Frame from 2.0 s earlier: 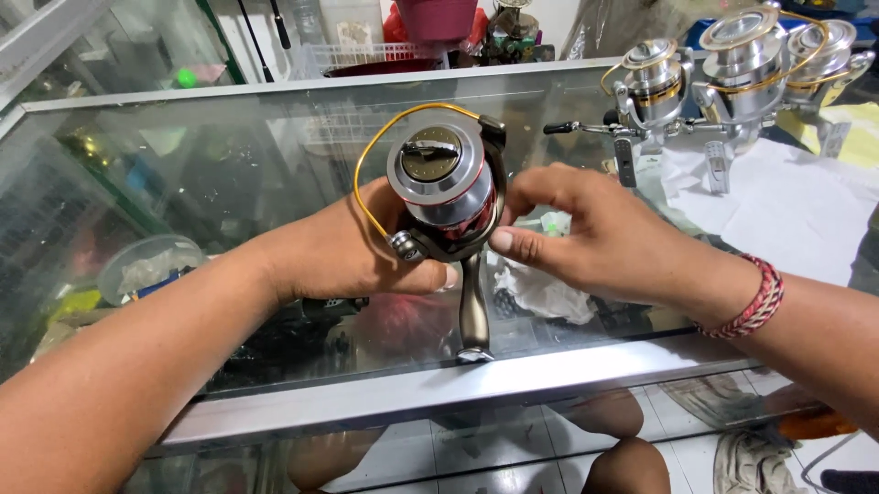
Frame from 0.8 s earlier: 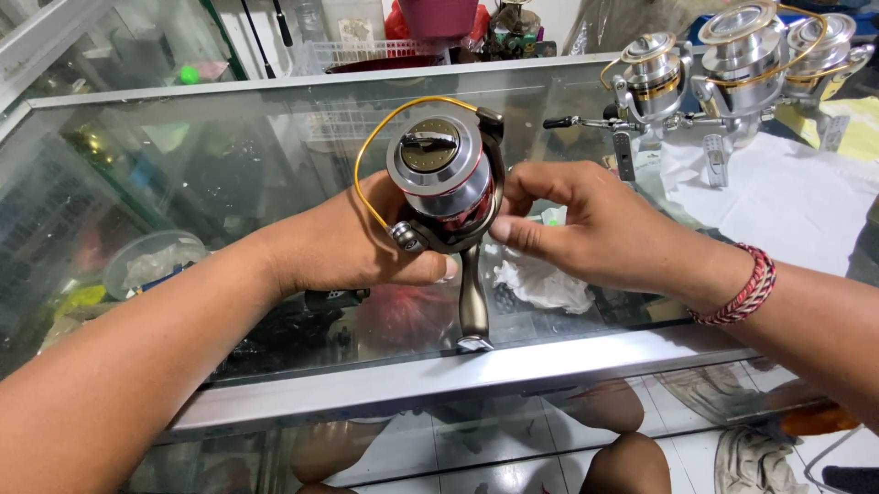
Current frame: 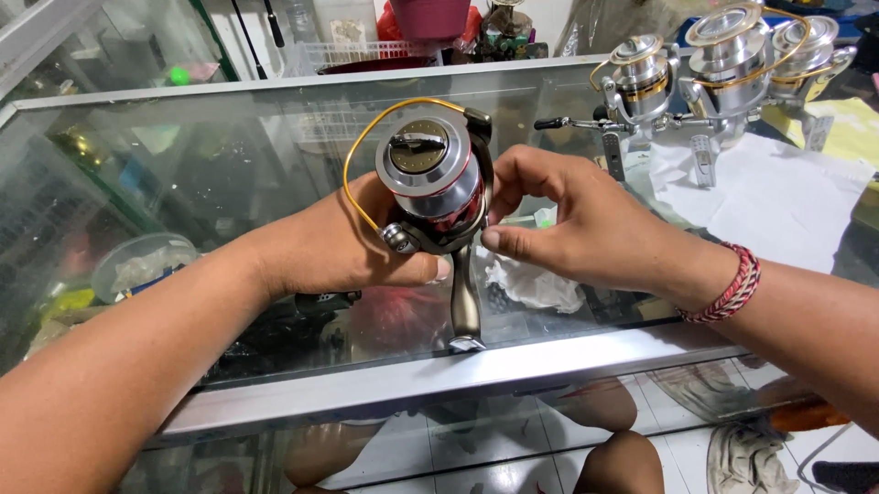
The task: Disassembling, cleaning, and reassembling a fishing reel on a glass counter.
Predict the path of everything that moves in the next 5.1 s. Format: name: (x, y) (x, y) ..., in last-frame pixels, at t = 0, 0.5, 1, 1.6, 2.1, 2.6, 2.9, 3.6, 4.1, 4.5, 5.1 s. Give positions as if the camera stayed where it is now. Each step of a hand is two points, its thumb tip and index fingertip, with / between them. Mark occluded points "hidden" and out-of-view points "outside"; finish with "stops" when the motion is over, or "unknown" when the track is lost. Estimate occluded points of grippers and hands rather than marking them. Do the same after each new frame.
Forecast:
dark fishing reel body with gold bail: (441, 235) (440, 237) (439, 233) (440, 232) (441, 231) (440, 229) (440, 234) (444, 232) (440, 232) (439, 227) (449, 218)
crank handle with black knob: (331, 298) (329, 303) (331, 298) (331, 300) (330, 301) (328, 302) (332, 305) (326, 309) (328, 312) (333, 305) (351, 303)
small round metal cap: hidden hidden hidden hidden hidden hidden hidden (489, 215) (497, 208) (512, 225) hidden
left hand: (448, 271)/(473, 218) (448, 271)/(471, 216) (447, 271)/(471, 216) (447, 269)/(470, 213) (447, 268)/(472, 214) (450, 269)/(474, 214) (449, 270)/(475, 214) (448, 267)/(461, 236) (448, 269)/(467, 230) (450, 266)/(467, 221) (462, 253)/(478, 209)
right hand: (483, 237)/(487, 222) (479, 238)/(486, 222) (479, 235)/(490, 230) (478, 234)/(493, 231) (481, 231)/(499, 235) (479, 228)/(498, 240) (478, 229)/(504, 243) (478, 233)/(491, 216) (490, 229)/(494, 211) (516, 236)/(505, 218) (526, 302)/(490, 270)

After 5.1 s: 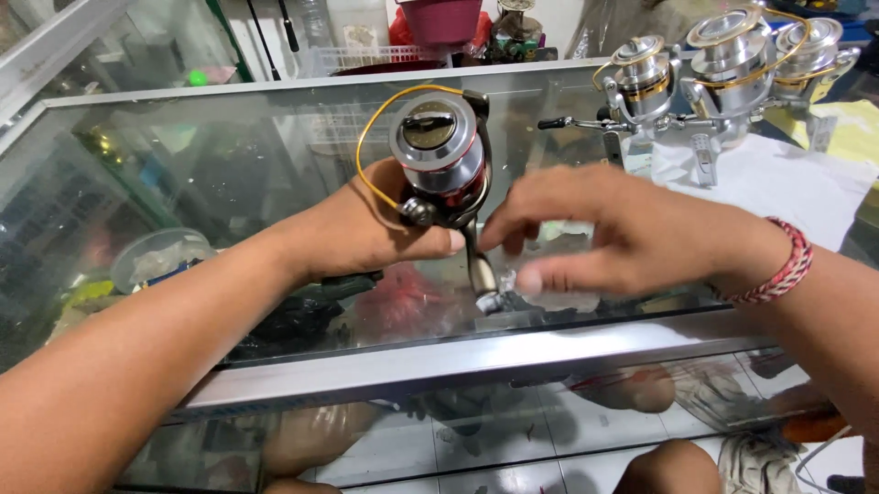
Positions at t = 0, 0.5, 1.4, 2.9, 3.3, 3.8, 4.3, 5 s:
dark fishing reel body with gold bail: (449, 209) (433, 163) (443, 221) (463, 128) (443, 136) (396, 216) (415, 229) (409, 213)
silver and red spool: (439, 148) (419, 93) (428, 157) (486, 34) (471, 55) (482, 194) (497, 215) (491, 191)
crank handle with black knob: (352, 283) (385, 264) (342, 281) (376, 275) stops
left hand: (461, 242)/(478, 200) (426, 208)/(444, 149) (412, 237)/(451, 224) (447, 213)/(439, 125) (479, 199)/(424, 37) (424, 262)/(438, 217) (436, 282)/(463, 237) (431, 255)/(442, 200)
right hand: (520, 287)/(487, 257) (510, 257)/(488, 250) (552, 222)/(534, 217) (506, 245)/(489, 235) (486, 284)/(470, 270) (555, 211)/(561, 139) (557, 187)/(506, 162) (541, 177)/(485, 151)

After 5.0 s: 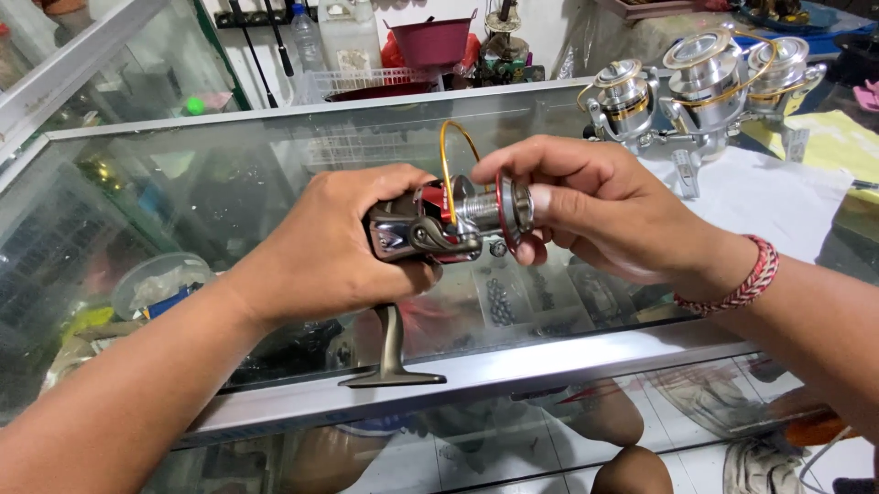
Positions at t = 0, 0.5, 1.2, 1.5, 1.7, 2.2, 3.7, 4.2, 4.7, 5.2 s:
dark fishing reel body with gold bail: (408, 236) (420, 237) (420, 238) (417, 239) (412, 235) (417, 241) (406, 215) (386, 204) (428, 230) (438, 236)
silver and red spool: (485, 214) (493, 215) (494, 216) (494, 215) (489, 208) (494, 217) (523, 165) (533, 214) hidden hidden
left hand: (430, 275)/(439, 223) (436, 274)/(445, 230) (441, 275)/(453, 230) (438, 275)/(452, 225) (436, 273)/(443, 231) (435, 276)/(441, 235) (422, 255)/(423, 217) (414, 240)/(400, 194) (452, 272)/(453, 224) (453, 279)/(456, 234)
right hand: (530, 201)/(478, 177) (528, 189)/(491, 195) (529, 183)/(491, 197) (535, 194)/(492, 195) (521, 224)/(486, 192) (531, 180)/(490, 199) (551, 170)/(525, 136) (525, 206)/(510, 170) (492, 232)/(488, 207) (502, 233)/(490, 230)

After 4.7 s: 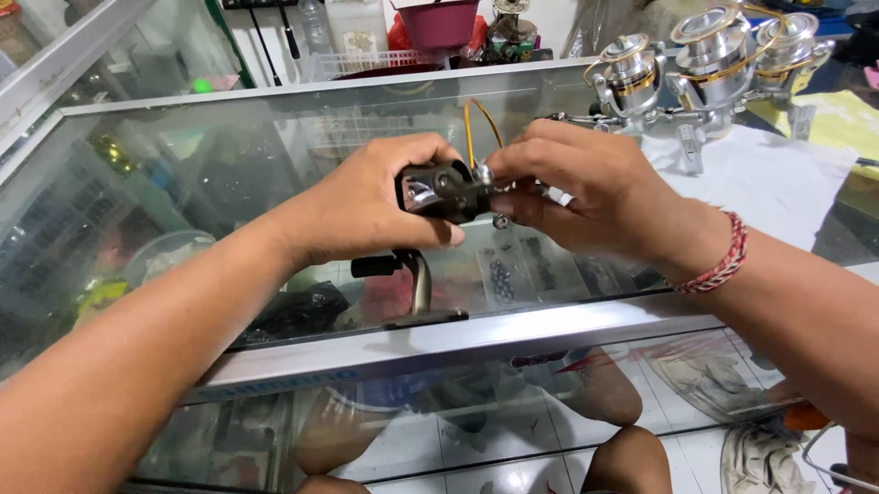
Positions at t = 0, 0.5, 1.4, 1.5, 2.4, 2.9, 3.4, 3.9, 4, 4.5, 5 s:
dark fishing reel body with gold bail: (434, 199) (443, 206) (436, 221) (438, 219) (447, 216) (412, 180) (384, 193) (386, 204) (387, 201) (384, 194) (398, 204)
small red and white washers: hidden hidden hidden hidden hidden (524, 167) hidden hidden hidden (486, 253) (486, 253)
left hand: (458, 239)/(459, 193) (458, 247)/(461, 205) (262, 401)/(247, 410) unknown
right hand: (497, 200)/(493, 174) (506, 204)/(494, 199) (496, 220)/(484, 214) (497, 220)/(485, 217) (492, 212)/(486, 200) (521, 166)/(521, 156) (482, 265)/(473, 255) (486, 260)/(475, 255) (489, 258)/(475, 254) (517, 170)/(513, 168) (584, 176)/(590, 165)

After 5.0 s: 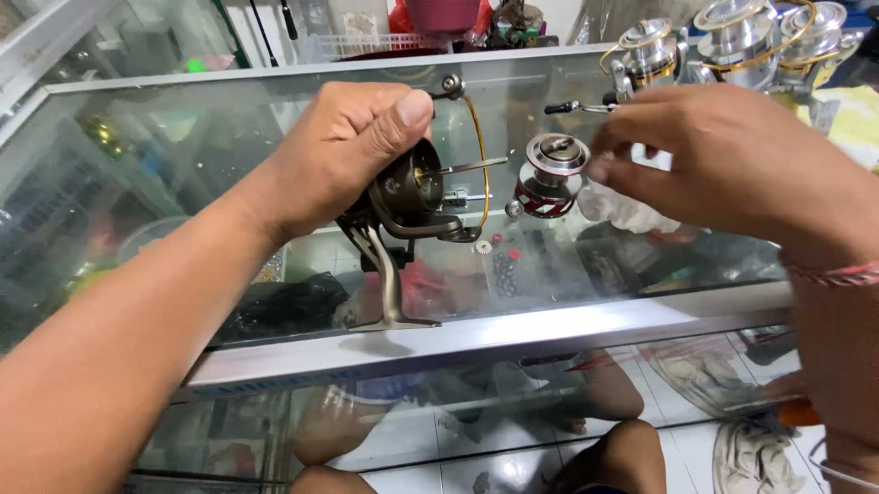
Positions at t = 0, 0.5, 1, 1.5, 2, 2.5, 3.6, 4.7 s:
dark fishing reel body with gold bail: (405, 192) (413, 201) (421, 219) (419, 224) (412, 230) (420, 231) (400, 165) (429, 177)
crumpled white tissue: (625, 207) (617, 156) (476, 203) (476, 214) (605, 190) hidden hidden (612, 199)
left hand: (424, 105)/(382, 158) (442, 119)/(386, 163) (461, 137)/(403, 180) (463, 141)/(399, 184) (445, 151)/(413, 194) (445, 125)/(439, 209) (336, 12)/(435, 96) (434, 223)/(452, 179)
right hand: (599, 167)/(605, 155) (648, 161)/(631, 156) (498, 211)/(486, 209) (500, 220)/(486, 214) (620, 178)/(593, 162) (520, 188)/(508, 114) (502, 206)/(531, 192) (532, 92)/(575, 121)

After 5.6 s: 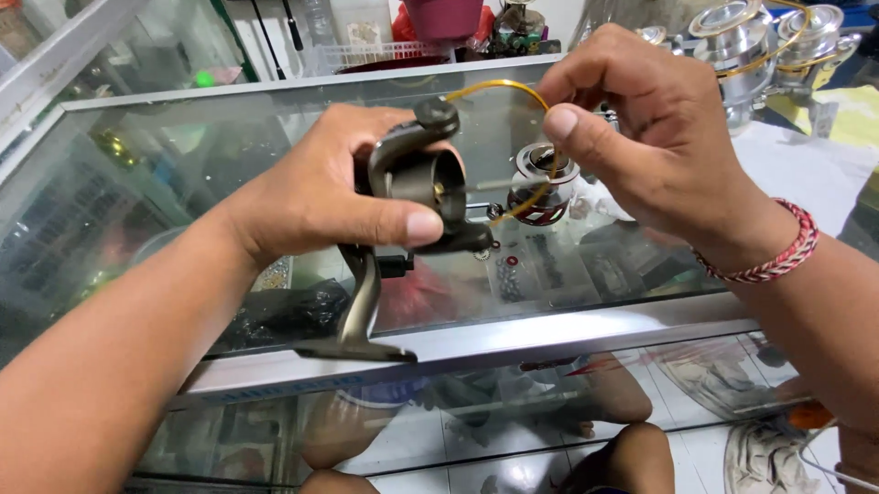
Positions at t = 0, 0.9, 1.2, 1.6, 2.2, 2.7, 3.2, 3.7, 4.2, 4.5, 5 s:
dark fishing reel body with gold bail: (416, 192) (417, 216) (395, 217) (387, 218) (394, 222) (399, 220) (402, 225) (402, 224) (398, 227) stops
silver and red spool: (543, 184) (543, 184) (543, 184) (528, 173) (514, 159) stops
crumpled white tissue: (602, 200) (602, 200) (602, 200) (602, 200) (602, 200) (602, 200) (602, 200) (564, 170) (411, 231) (391, 236) (389, 235)
left hand: (438, 227)/(450, 189) (435, 157)/(429, 189) (409, 169)/(396, 190) (401, 173)/(392, 199) (419, 165)/(407, 211) (422, 157)/(416, 207) (419, 159)/(391, 199) (425, 157)/(397, 201) (416, 160)/(387, 197) stops
right hand: (555, 111)/(541, 111) (509, 202)/(510, 184) (553, 190)/(534, 133) (529, 191)/(499, 144) (507, 230)/(490, 229) (500, 233)/(484, 227) (611, 162)/(584, 155) (617, 188)/(586, 177) (432, 222)/(438, 225) (446, 222)/(438, 229) (449, 226)/(442, 228)

